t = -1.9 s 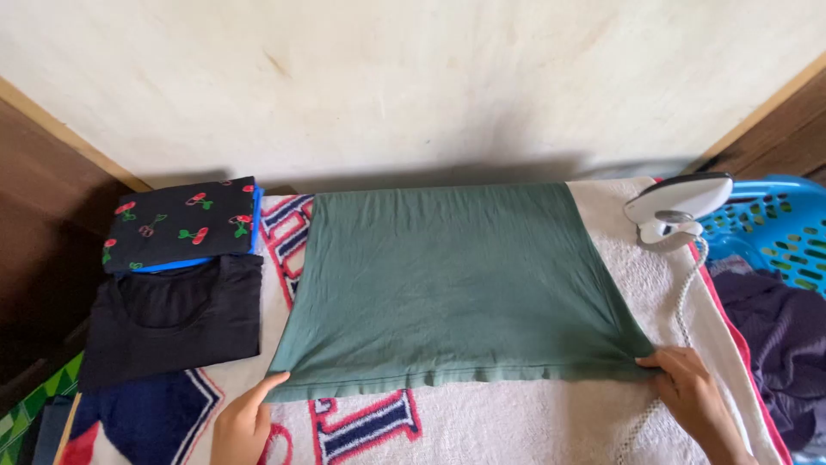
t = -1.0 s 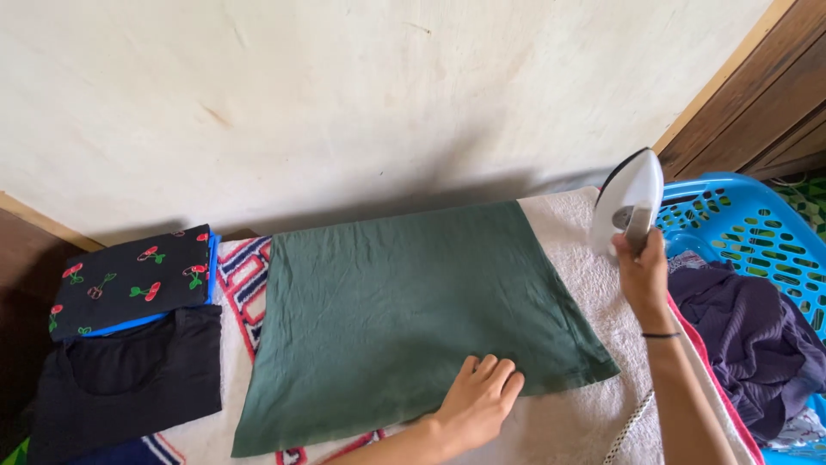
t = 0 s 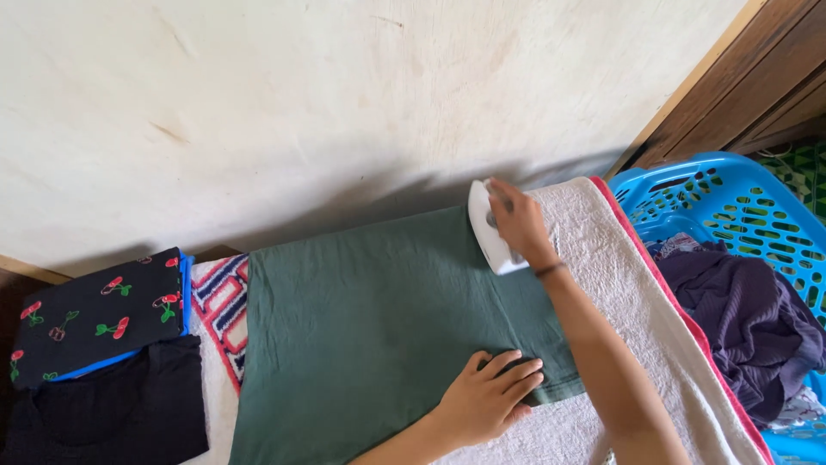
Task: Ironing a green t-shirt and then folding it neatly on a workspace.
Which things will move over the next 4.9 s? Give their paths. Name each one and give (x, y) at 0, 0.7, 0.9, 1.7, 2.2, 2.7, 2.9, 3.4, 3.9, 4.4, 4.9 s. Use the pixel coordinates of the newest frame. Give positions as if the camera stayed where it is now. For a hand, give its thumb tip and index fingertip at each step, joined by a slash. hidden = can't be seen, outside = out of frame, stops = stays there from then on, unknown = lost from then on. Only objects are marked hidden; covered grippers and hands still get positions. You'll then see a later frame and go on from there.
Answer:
white clothes iron: (498, 226) (559, 372) (520, 307) (535, 396) (455, 234) (477, 385) (480, 403) (422, 227) (447, 349) (454, 396) (530, 365)
left hand: (529, 411)/(536, 379) (508, 378)/(504, 347) (510, 383)/(506, 354) (470, 337)/(468, 319) (455, 331)/(458, 308) (416, 309)/(411, 295) (401, 306)/(400, 294) (397, 303)/(398, 295) (291, 299)/(280, 287) (262, 399)/(237, 390) (243, 409)/(241, 418)
right hand: (490, 197)/(490, 180) (561, 358)/(553, 328) (521, 290)/(514, 265) (537, 391)/(525, 358) (443, 207)/(446, 191) (478, 388)/(460, 354) (476, 409)/(468, 373) (408, 216)/(406, 185) (458, 359)/(417, 331) (472, 420)/(430, 390) (543, 378)/(517, 344)

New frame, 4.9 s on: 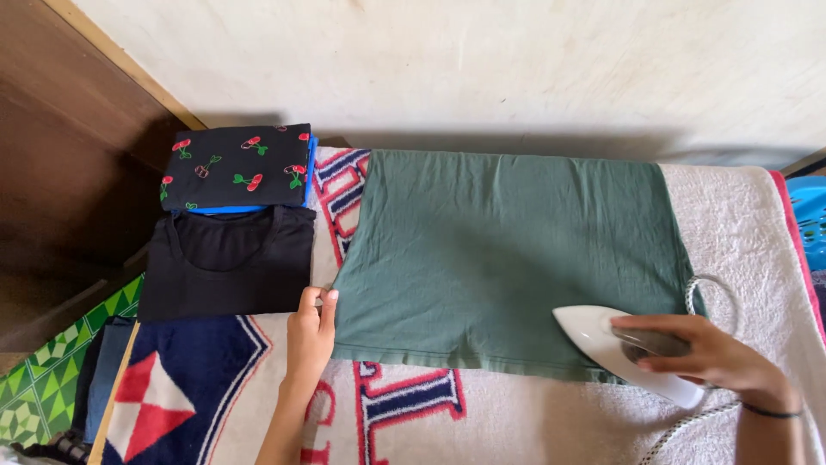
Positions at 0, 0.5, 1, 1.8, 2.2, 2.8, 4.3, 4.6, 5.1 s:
white clothes iron: (630, 349) (398, 328) (621, 329) (493, 269) (508, 170) (427, 274) (411, 189) (401, 188) (403, 205)
left hand: (332, 291)/(326, 298) (334, 292)/(325, 297) (335, 294)/(321, 298) (365, 227)/(357, 218) stops
right hand: (635, 365)/(613, 324) (391, 350)/(351, 318) (615, 338)/(599, 297) (490, 268)/(467, 231) (495, 153)/(510, 125) (427, 274)/(423, 259) (410, 185)/(406, 172) (366, 172)/(386, 147) (374, 171)/(369, 162)

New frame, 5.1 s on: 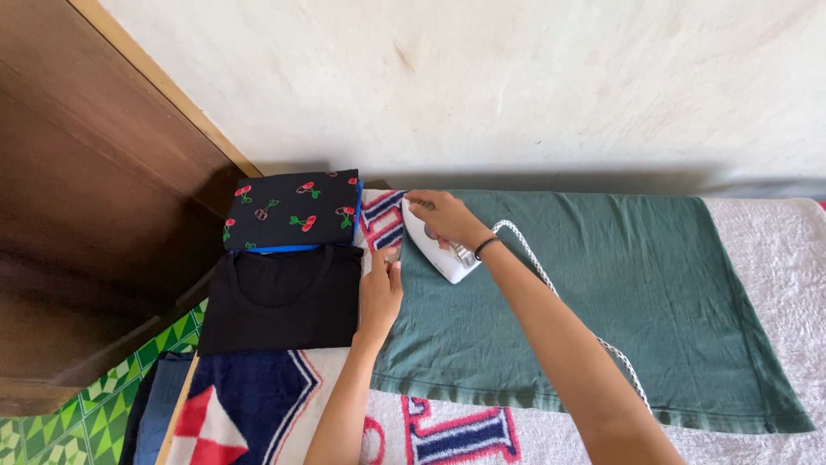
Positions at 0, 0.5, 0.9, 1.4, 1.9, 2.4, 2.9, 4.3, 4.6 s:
white clothes iron: (439, 238) (456, 314) (418, 263) (416, 366) (411, 274) (400, 376) (431, 298) (476, 376) (482, 251)
left hand: (398, 263)/(393, 250) (395, 266)/(388, 253) (394, 280)/(377, 256) (380, 365)/(375, 342) (374, 361)/(376, 338) (379, 282)/(384, 272) (384, 256)/(384, 244) (416, 276)/(415, 265) (430, 288)/(422, 264)
right hand: (412, 206)/(407, 198) (434, 295)/(424, 274) (394, 233)/(390, 215) (393, 343)/(388, 313) (400, 237)/(395, 233) (388, 379)/(385, 335) (412, 283)/(423, 250) (467, 384)/(461, 331) (468, 228)/(467, 203)

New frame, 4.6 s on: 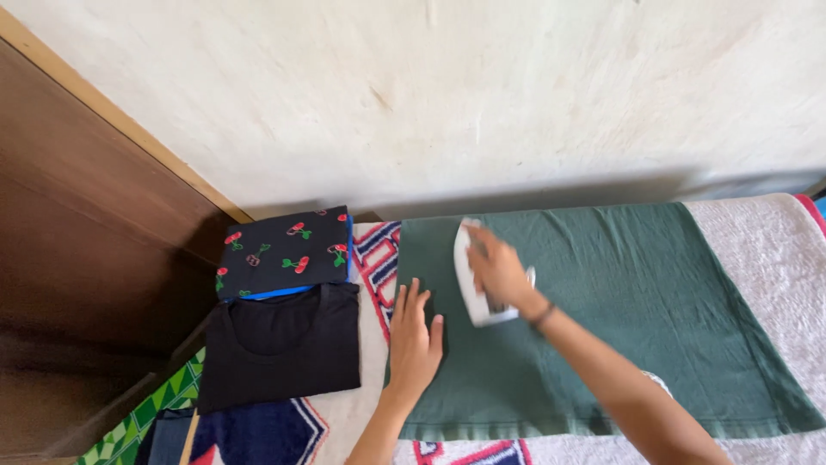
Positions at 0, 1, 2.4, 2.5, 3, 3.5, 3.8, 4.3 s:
white clothes iron: (484, 273) (454, 257) (556, 308) (583, 315) (531, 234) (526, 374) (515, 435) (493, 244)
right hand: (469, 251)/(464, 227) (430, 239)/(446, 212) (539, 286)/(526, 262) (565, 296)/(554, 265) (512, 214)/(502, 191) (533, 394)/(487, 378) outside/(481, 448) (473, 220)/(483, 219)

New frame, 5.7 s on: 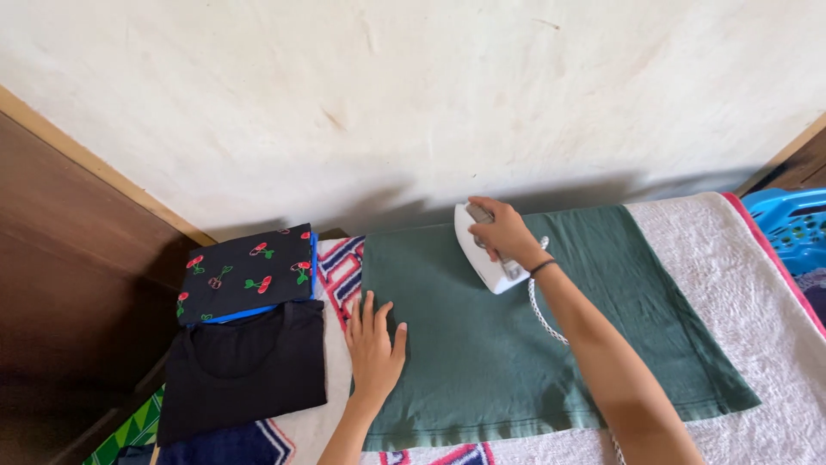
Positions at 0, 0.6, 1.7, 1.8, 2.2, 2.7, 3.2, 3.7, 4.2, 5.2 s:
white clothes iron: (489, 247) (557, 389) (602, 344) (584, 319) (545, 237) (663, 384) (583, 231) (681, 365) (640, 264) (724, 371)
left hand: (402, 326)/(389, 305) (398, 327)/(383, 305) (397, 327)/(382, 306) (398, 328)/(383, 307) (397, 327)/(382, 306) (411, 328)/(402, 307) (499, 291)/(482, 268) (493, 294)/(478, 269) (493, 294)/(478, 270) (547, 336)/(547, 312)
right hand: (475, 229)/(472, 200) (545, 391)/(523, 339) (586, 326)/(578, 295) (564, 299)/(555, 271) (528, 214)/(523, 192) (649, 369)/(643, 334) (575, 213)/(566, 183) (673, 351)/(670, 314) (625, 246)/(618, 214) (725, 377)/(702, 318)

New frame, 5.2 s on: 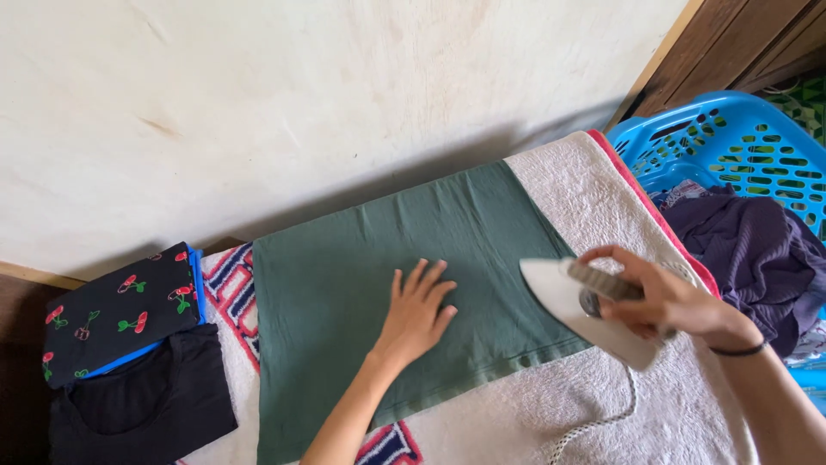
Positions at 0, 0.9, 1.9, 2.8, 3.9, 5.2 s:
white clothes iron: (594, 305) (465, 194) (476, 347) (384, 260) (329, 317) (334, 253)
left hand: (451, 308)/(448, 285) (381, 279)/(375, 265) (276, 276)/(256, 264) (260, 280)/(257, 272) (271, 289)/(261, 278) (284, 297)/(271, 274)
right hand: (592, 311)/(573, 260) (456, 178)/(461, 158) (488, 357)/(467, 337) (383, 258)/(378, 251) (328, 307)/(314, 296) (328, 235)/(330, 228)

